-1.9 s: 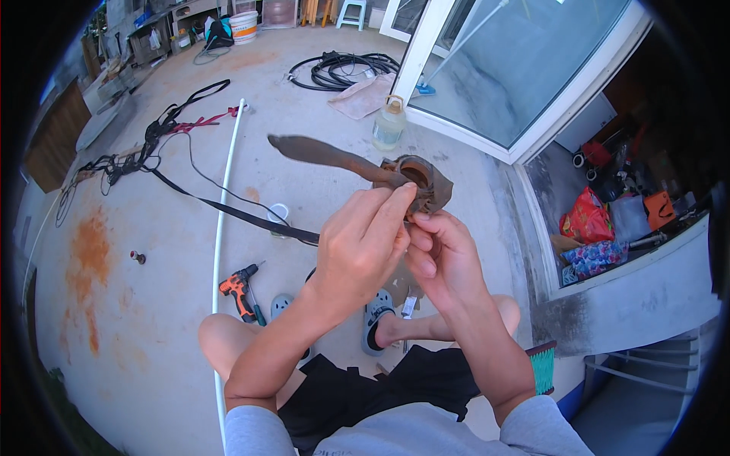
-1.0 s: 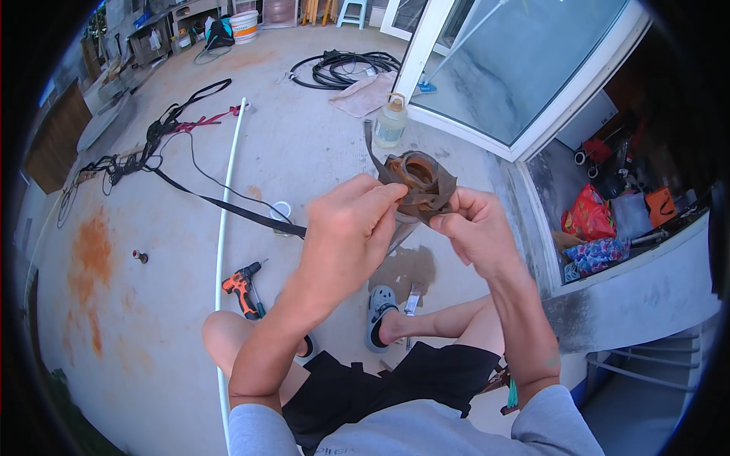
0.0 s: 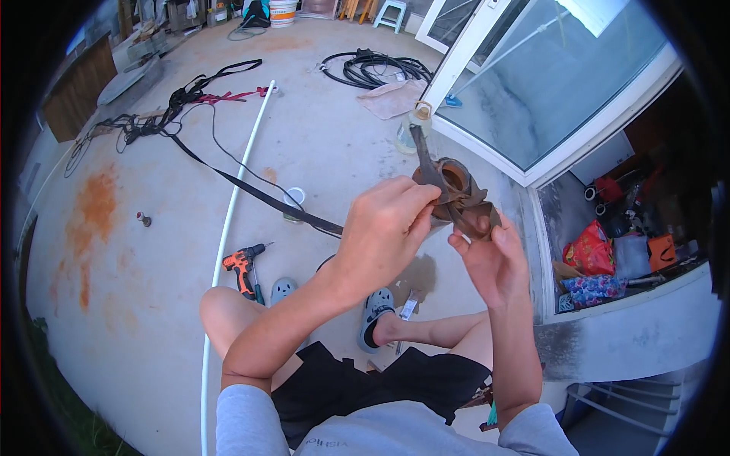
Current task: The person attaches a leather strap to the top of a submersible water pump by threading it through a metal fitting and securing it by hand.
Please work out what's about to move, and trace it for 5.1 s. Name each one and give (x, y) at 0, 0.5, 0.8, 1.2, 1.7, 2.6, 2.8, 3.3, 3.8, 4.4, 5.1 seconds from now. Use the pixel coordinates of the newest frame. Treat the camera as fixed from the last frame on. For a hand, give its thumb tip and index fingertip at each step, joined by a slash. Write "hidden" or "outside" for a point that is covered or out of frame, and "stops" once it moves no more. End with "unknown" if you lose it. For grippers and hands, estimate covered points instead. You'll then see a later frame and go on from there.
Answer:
rusty submersible water pump: (439, 199) (437, 201) (435, 204) (432, 209) (427, 222) (428, 211) (423, 217) (424, 215) (436, 206) (434, 202) (428, 231)
brown leather strap: (459, 205) (447, 207) (460, 209) (470, 203) (468, 207) (454, 229) (430, 265) (432, 217) (411, 209) (417, 228) (406, 198)
left hand: (423, 207)/(435, 193) (419, 208)/(429, 190) (418, 205)/(429, 190) (419, 206)/(432, 189) (433, 178)/(433, 170) (403, 240)/(421, 236) (387, 238)/(406, 240) (414, 225)/(421, 189) (390, 205)/(411, 187) (425, 199)/(396, 194) (414, 202)/(394, 217)
right hand: (490, 227)/(480, 230) (482, 233)/(493, 223) (504, 200)/(513, 193) (480, 218)/(484, 180) (473, 220)/(494, 209) (476, 218)/(486, 200) (455, 276)/(460, 258) (432, 261)/(461, 235) (389, 238)/(397, 237) (418, 259)/(424, 248) (408, 170)/(392, 172)

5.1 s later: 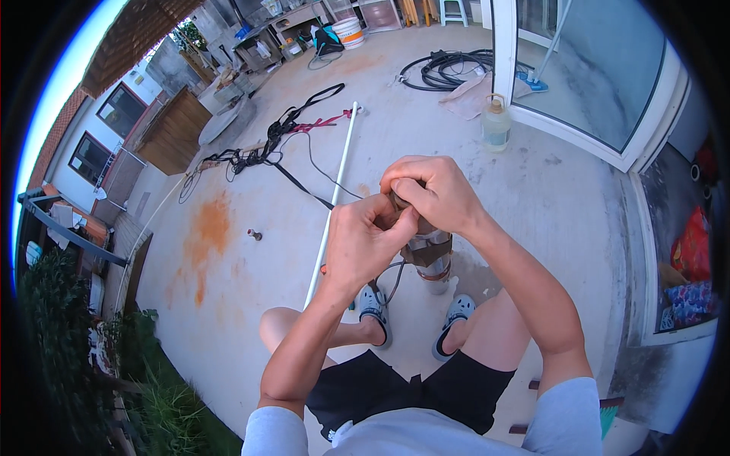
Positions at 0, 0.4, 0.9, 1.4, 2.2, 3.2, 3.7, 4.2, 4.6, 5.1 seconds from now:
rusty submersible water pump: (429, 242) (429, 245) (417, 240) (428, 240) (414, 237) (435, 200) (430, 247) (410, 239) (406, 235) (409, 217)
brown leather strap: (399, 211) (405, 209) (415, 213) (412, 221) (410, 235) (441, 234) (438, 232) (425, 213) (418, 203) (450, 224)
left hand: (406, 214)/(389, 231) (421, 215)/(398, 222) (405, 229)/(413, 211) (415, 228)/(401, 209) (384, 223)/(383, 203) (432, 234)/(418, 216) (434, 220)/(417, 199) (435, 215)/(427, 186) (434, 213)/(429, 188) (429, 218)/(427, 191)
right hand: (398, 183)/(389, 188) (406, 180)/(391, 185) (425, 182)/(404, 184) (424, 185)/(396, 184) (420, 189)/(399, 184) (477, 237)/(449, 211) (465, 206)/(449, 190) (449, 188)/(450, 188) (431, 187)/(427, 167) (450, 176)/(428, 168)

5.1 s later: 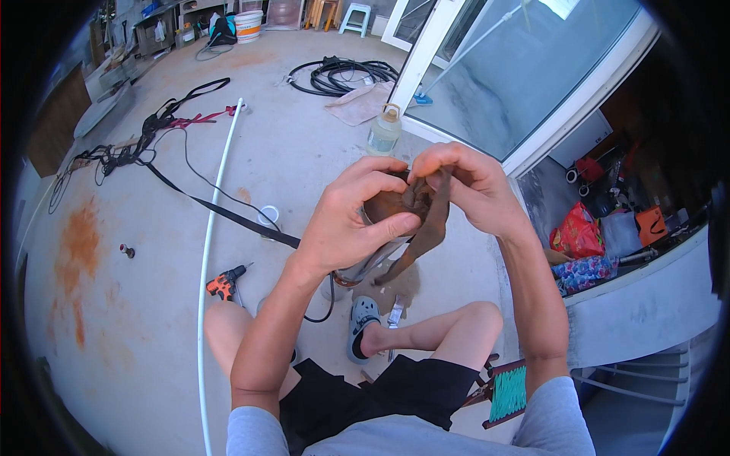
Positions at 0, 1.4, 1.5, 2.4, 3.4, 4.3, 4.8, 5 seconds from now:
rusty submersible water pump: (386, 217) (397, 203) (398, 201) (400, 208) (395, 217) (395, 243) (398, 224) (392, 240)
brown leather strap: (433, 222) (407, 225) (404, 225) (405, 229) (362, 215) (373, 229) (373, 241) (387, 232)
left hand: (408, 217)/(406, 190) (390, 238)/(390, 214) (395, 241)/(389, 217) (399, 242)/(395, 215) (367, 223)/(341, 232) (380, 228)/(348, 226) (390, 243)/(363, 256) (378, 250)/(354, 251)
right hand: (435, 177)/(417, 167) (413, 242)/(420, 216) (411, 238)/(417, 211) (413, 245)/(416, 228) (361, 251)/(373, 247) (390, 219)/(395, 210) (384, 269)/(408, 243) (401, 258)/(414, 240)

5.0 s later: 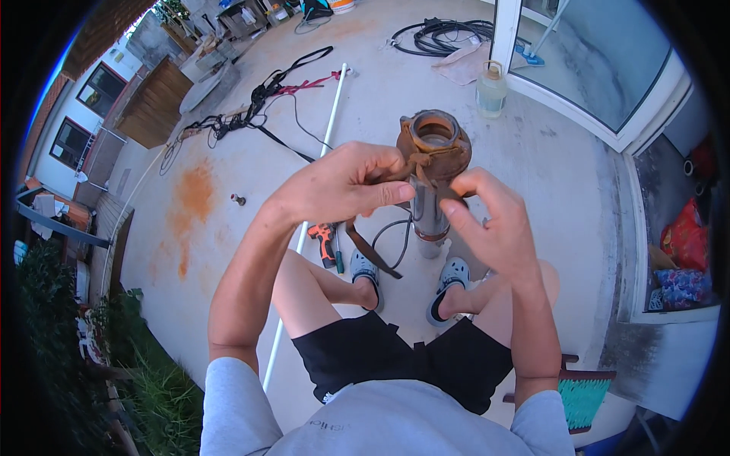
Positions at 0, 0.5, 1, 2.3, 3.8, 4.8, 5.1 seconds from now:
rusty submersible water pump: (431, 188) (432, 194) (429, 178) (425, 179) (416, 176) (436, 159) (417, 165)
brown leather strap: (429, 180) (449, 174) (507, 170) (445, 196) (439, 182) stops
left hand: (410, 196)/(392, 196) (401, 196)/(401, 176) (411, 215)/(405, 192) (426, 142)/(432, 126) (429, 169)/(428, 147) (431, 193)/(426, 165) (426, 202)/(410, 166)
right hand: (444, 210)/(457, 191) (508, 172)/(495, 153) (506, 130)/(497, 114) (446, 116)/(445, 119) (464, 168)/(465, 147) (449, 192)/(448, 178) (459, 187)/(459, 166)

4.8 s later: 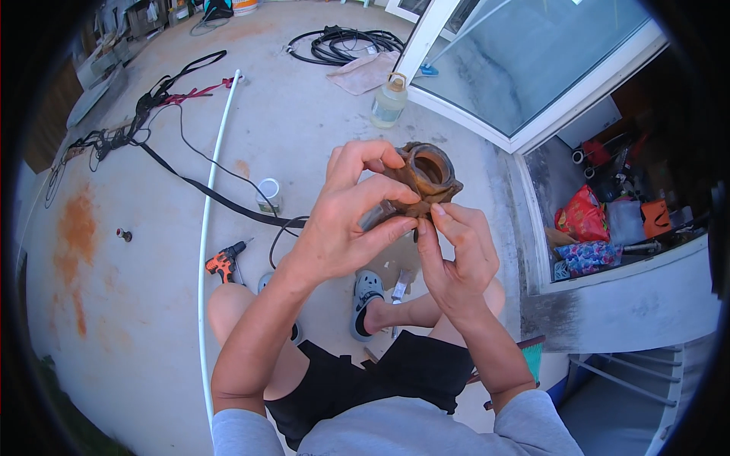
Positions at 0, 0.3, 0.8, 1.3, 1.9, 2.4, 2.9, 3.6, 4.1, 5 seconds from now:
rusty submersible water pump: (413, 192) (393, 198) (397, 193) (402, 184) (409, 182) (330, 246) (333, 238) (397, 181) (395, 181) (405, 184)
brown leather strap: (422, 210) (419, 212) (413, 204) (420, 210) (420, 209) (444, 194) (440, 207) (446, 212) (445, 215) (430, 209)
left hand: (405, 227)/(409, 200) (402, 238)/(390, 201) (391, 231)/(389, 214) (410, 240)/(405, 228) (396, 224)/(396, 210) (437, 217)/(423, 189) (421, 224)/(417, 204) (426, 224)/(428, 206) (421, 230)/(425, 208) (400, 214)/(414, 182)
right hand: (421, 224)/(431, 213) (435, 220)/(442, 200) (430, 197)/(428, 185) (435, 202)/(432, 189) (434, 215)/(441, 188) (459, 220)/(460, 182) (466, 213)/(439, 189) (456, 229)/(452, 213) (449, 232)/(450, 215) (455, 216)/(454, 192)

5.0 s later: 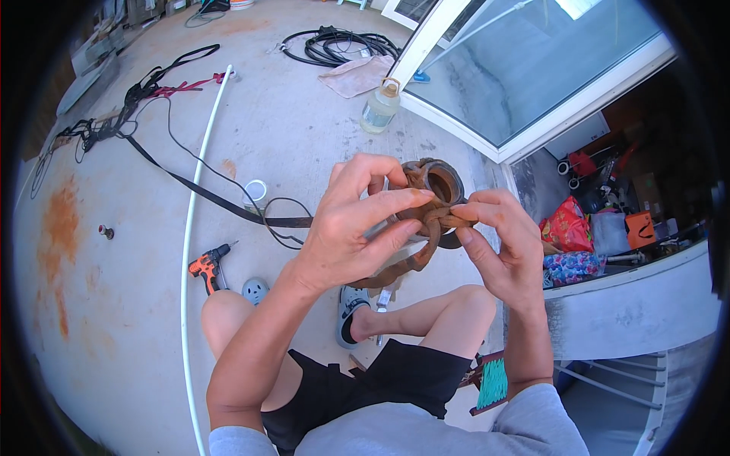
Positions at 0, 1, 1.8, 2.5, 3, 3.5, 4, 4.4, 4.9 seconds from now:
rusty submersible water pump: (413, 196) (424, 201) (438, 194) (440, 184) (336, 240) (342, 242) (424, 184) (418, 188) (420, 204)
brown leather strap: (438, 223) (496, 240) (462, 233) (457, 241) (441, 271) (452, 256) (442, 246) (429, 249) (421, 228)
left hand: (406, 227)/(424, 195) (432, 221)/(444, 194) (434, 221)/(444, 195) (448, 221)/(450, 196) (446, 227)/(454, 216) (432, 227)/(433, 210) (429, 232)/(428, 218) (418, 239)/(417, 216) (414, 226)/(411, 209)
right hand: (461, 231)/(463, 208) (475, 170)/(476, 167) (488, 205)/(472, 196) (496, 213)/(473, 198) (473, 247)/(458, 232) (468, 249)/(462, 233) (440, 247)/(443, 241) (437, 257)/(435, 243) (426, 248)/(435, 227)

